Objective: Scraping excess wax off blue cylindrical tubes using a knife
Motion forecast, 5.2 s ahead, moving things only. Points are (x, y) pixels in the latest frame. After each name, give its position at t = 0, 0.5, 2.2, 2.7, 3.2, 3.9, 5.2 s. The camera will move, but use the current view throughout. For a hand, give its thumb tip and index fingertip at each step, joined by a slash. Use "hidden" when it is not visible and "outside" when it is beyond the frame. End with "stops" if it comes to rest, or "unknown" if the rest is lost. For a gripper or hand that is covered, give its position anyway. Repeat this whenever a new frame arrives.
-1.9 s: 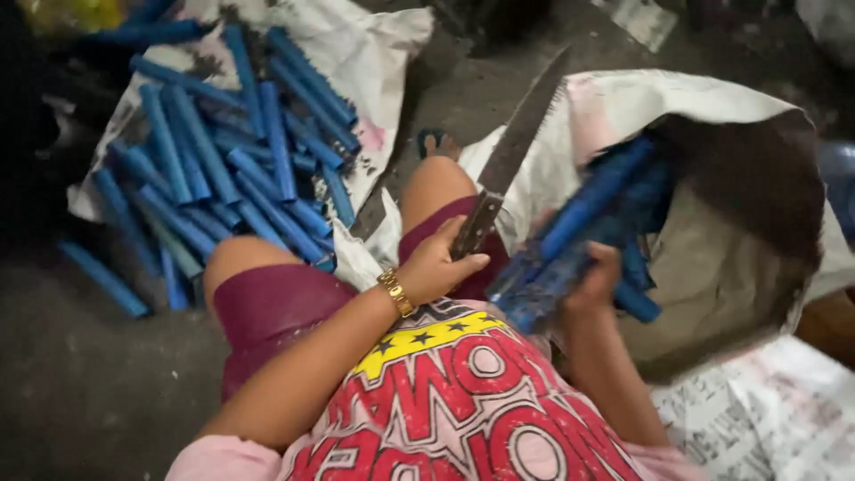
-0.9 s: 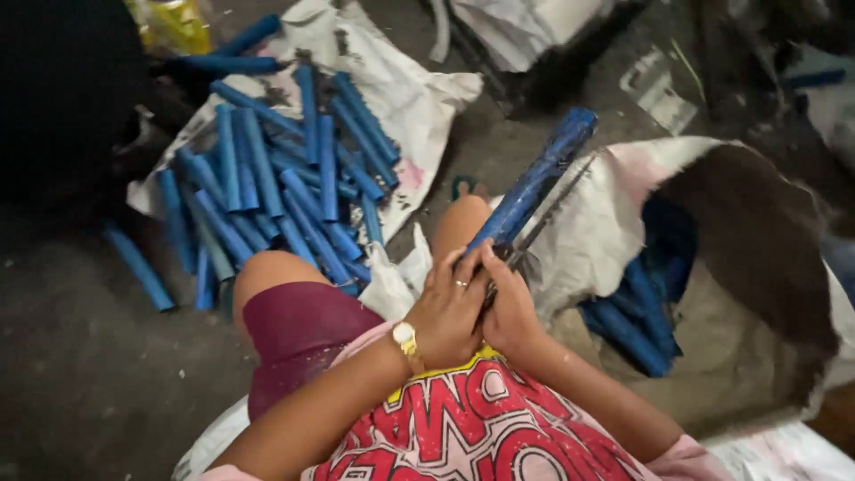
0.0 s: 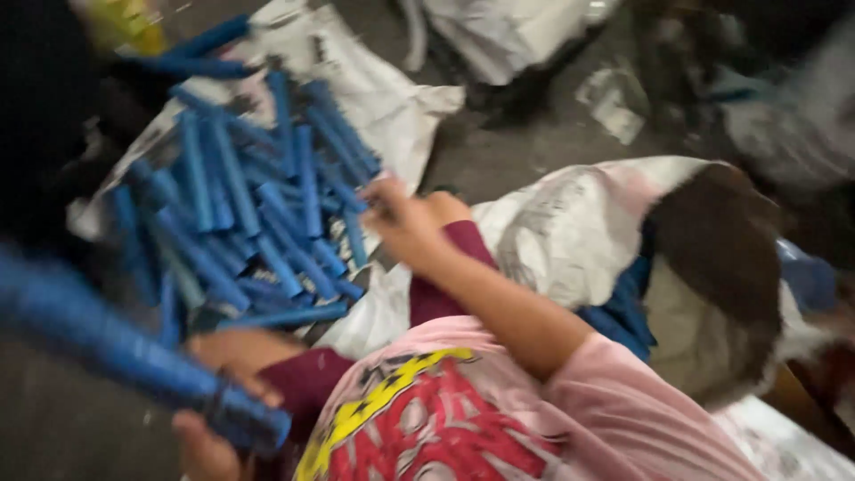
knife with dark handle: (352, 316) (259, 379) (323, 190) (314, 209) (320, 200) (319, 278) (315, 308)
blue cylindrical tube: (134, 354) (244, 342) (265, 327) (259, 320) (253, 314) (294, 317) (263, 323)
left hand: (175, 425)/(241, 390) (287, 389)/(274, 376) (290, 367)/(283, 360) unknown
right hand: (368, 219)/(362, 200) (321, 334)/(306, 339) (356, 205)/(344, 198) (360, 231)/(353, 223) (367, 218)/(358, 212) (345, 285)/(342, 281) (348, 298)/(339, 300)

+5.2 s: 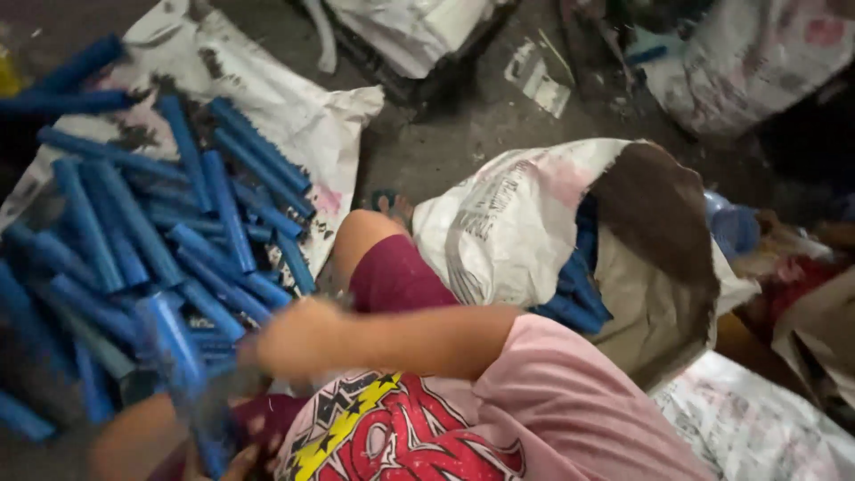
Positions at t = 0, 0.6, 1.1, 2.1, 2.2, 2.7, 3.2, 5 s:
knife with dark handle: (234, 381) (258, 366) (265, 277) (261, 272) (255, 244) (275, 299) hidden (433, 220)
blue cylindrical tube: (191, 394) (240, 373) (237, 373) (236, 400) (244, 382) (236, 376) (172, 363) (402, 227)
left hand: (260, 445)/(236, 411) (295, 422)/(271, 417) (292, 421)/(248, 403) (286, 440)/(256, 411) (298, 434)/(269, 408) (290, 418)/(263, 406) (216, 405)/(164, 371) (185, 418)/(167, 412)
right hand: (271, 361)/(264, 363) (311, 359)/(288, 345) (328, 277)/(321, 265) (314, 281)/(319, 267) (327, 273)/(318, 259) (324, 318)/(317, 296) (315, 227)/(300, 219) (422, 189)/(407, 185)

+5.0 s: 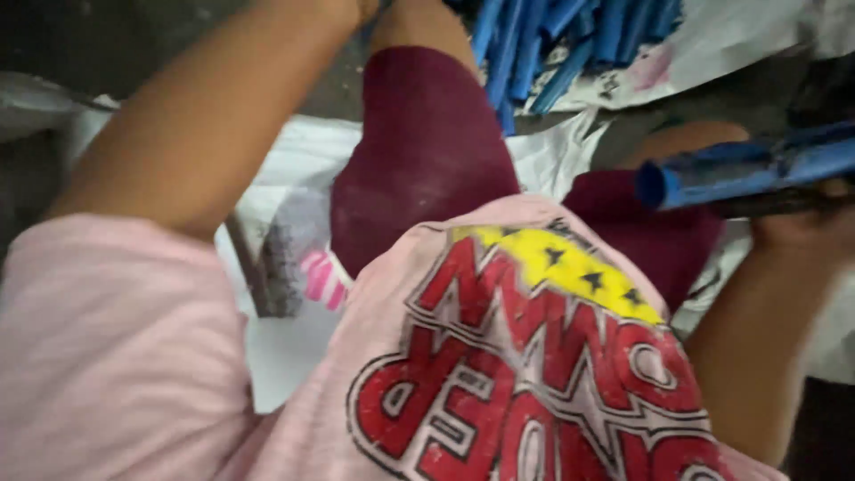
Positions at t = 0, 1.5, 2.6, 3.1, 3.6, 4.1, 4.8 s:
knife with dark handle: (795, 203) (565, 53) outside (638, 38) (811, 10) outside outside
blue cylindrical tube: (755, 171) outside (544, 16) (540, 33) (525, 14) (505, 43) (513, 24)
left hand: (462, 64)/(451, 46) (493, 69)/(479, 19) (488, 94)/(488, 1) (487, 110)/(502, 21) (504, 79)/(493, 18) (485, 57)/(497, 59) (482, 56)/(496, 56)
right hand: outside/(842, 145) (608, 102)/(615, 100) (728, 56)/(741, 33) (652, 121)/(671, 102) (751, 41)/outside (701, 18)/(709, 4) (701, 30)/outside

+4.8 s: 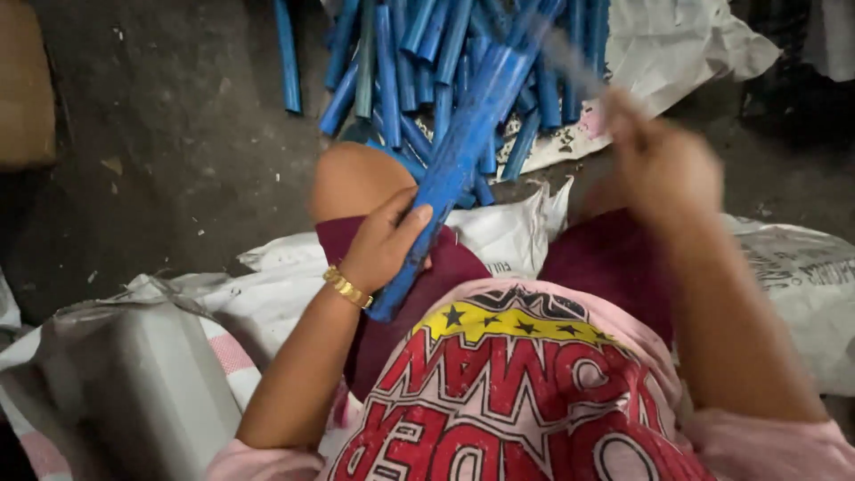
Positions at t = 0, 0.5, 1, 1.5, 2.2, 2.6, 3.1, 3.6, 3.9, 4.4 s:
knife with dark handle: (585, 77) (589, 146) (562, 110) (600, 79) (486, 229) (479, 235) (488, 136) (575, 58) (467, 200) (460, 220)
blue cylindrical tube: (448, 180) (460, 221) (460, 216) (464, 200) (467, 191) (479, 187) (426, 162) (441, 162) (428, 159) (437, 159)
left hand: (429, 212)/(442, 202) (492, 223)/(486, 160) (454, 266)/(457, 217) (461, 255)/(442, 219) (470, 243)/(449, 216) (463, 255)/(438, 219) (428, 228)/(407, 180) (423, 230)/(410, 190) (431, 210)/(404, 178) (435, 214)/(412, 189)
right hand: (595, 151)/(591, 118) (594, 131)/(543, 150) (566, 166)/(585, 120) (611, 137)/(611, 122) (549, 232)/(537, 222) (551, 242)/(543, 231) (505, 185)/(520, 139) (581, 96)/(584, 89) (514, 202)/(527, 200) (496, 215)/(509, 198)

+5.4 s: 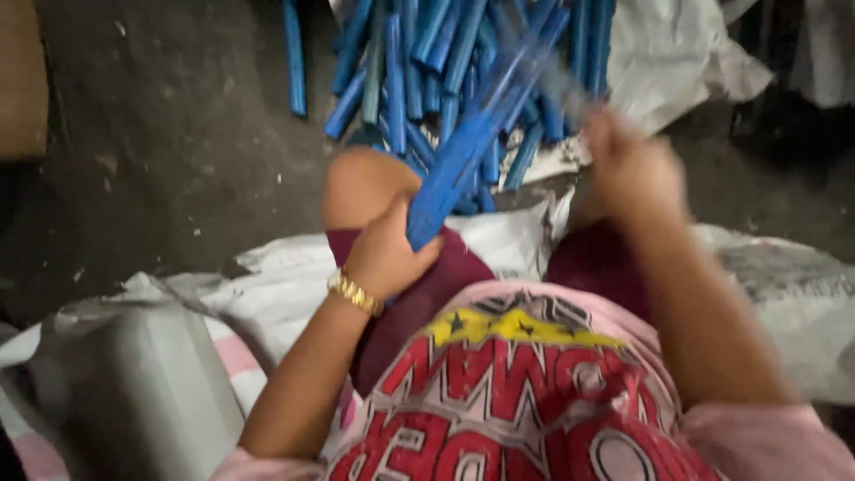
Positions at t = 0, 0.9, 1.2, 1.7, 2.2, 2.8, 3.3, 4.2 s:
knife with dark handle: (564, 91) (570, 113) (515, 195) (542, 126) (582, 75) (444, 219) (477, 208) (531, 159)
blue cylindrical tube: (452, 174) (469, 175) (480, 184) (455, 155) (431, 163) (451, 154) (450, 169) (447, 181)
left hand: (442, 248)/(420, 202) (446, 248)/(427, 199) (447, 251)/(429, 199) (436, 236)/(403, 183) (413, 231)/(399, 199) (424, 228)/(398, 198) (407, 231)/(389, 207) (400, 224)/(404, 196)
right hand: (570, 150)/(575, 123) (592, 174)/(599, 169) (558, 202)/(566, 180) (570, 190)/(575, 151) (594, 135)/(594, 112) (490, 239)/(493, 220) (511, 230)/(501, 210) (557, 184)/(552, 161)

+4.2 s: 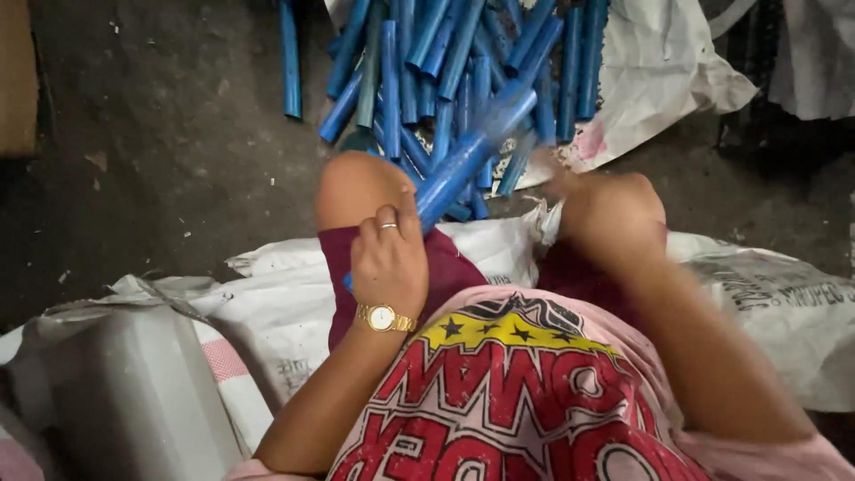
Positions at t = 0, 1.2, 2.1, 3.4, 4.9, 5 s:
knife with dark handle: (532, 160) (654, 129) (790, 236) outside outside outside
blue cylindrical tube: (448, 180) (452, 174) (507, 102) hidden hidden hidden
left hand: (401, 223)/(405, 195) (426, 225)/(403, 197) (447, 91)/(413, 61) (482, 189)/(477, 158) outside outside
right hand: (557, 185)/(552, 163) (661, 154)/(649, 139) (736, 282)/(767, 251) outside outside unknown

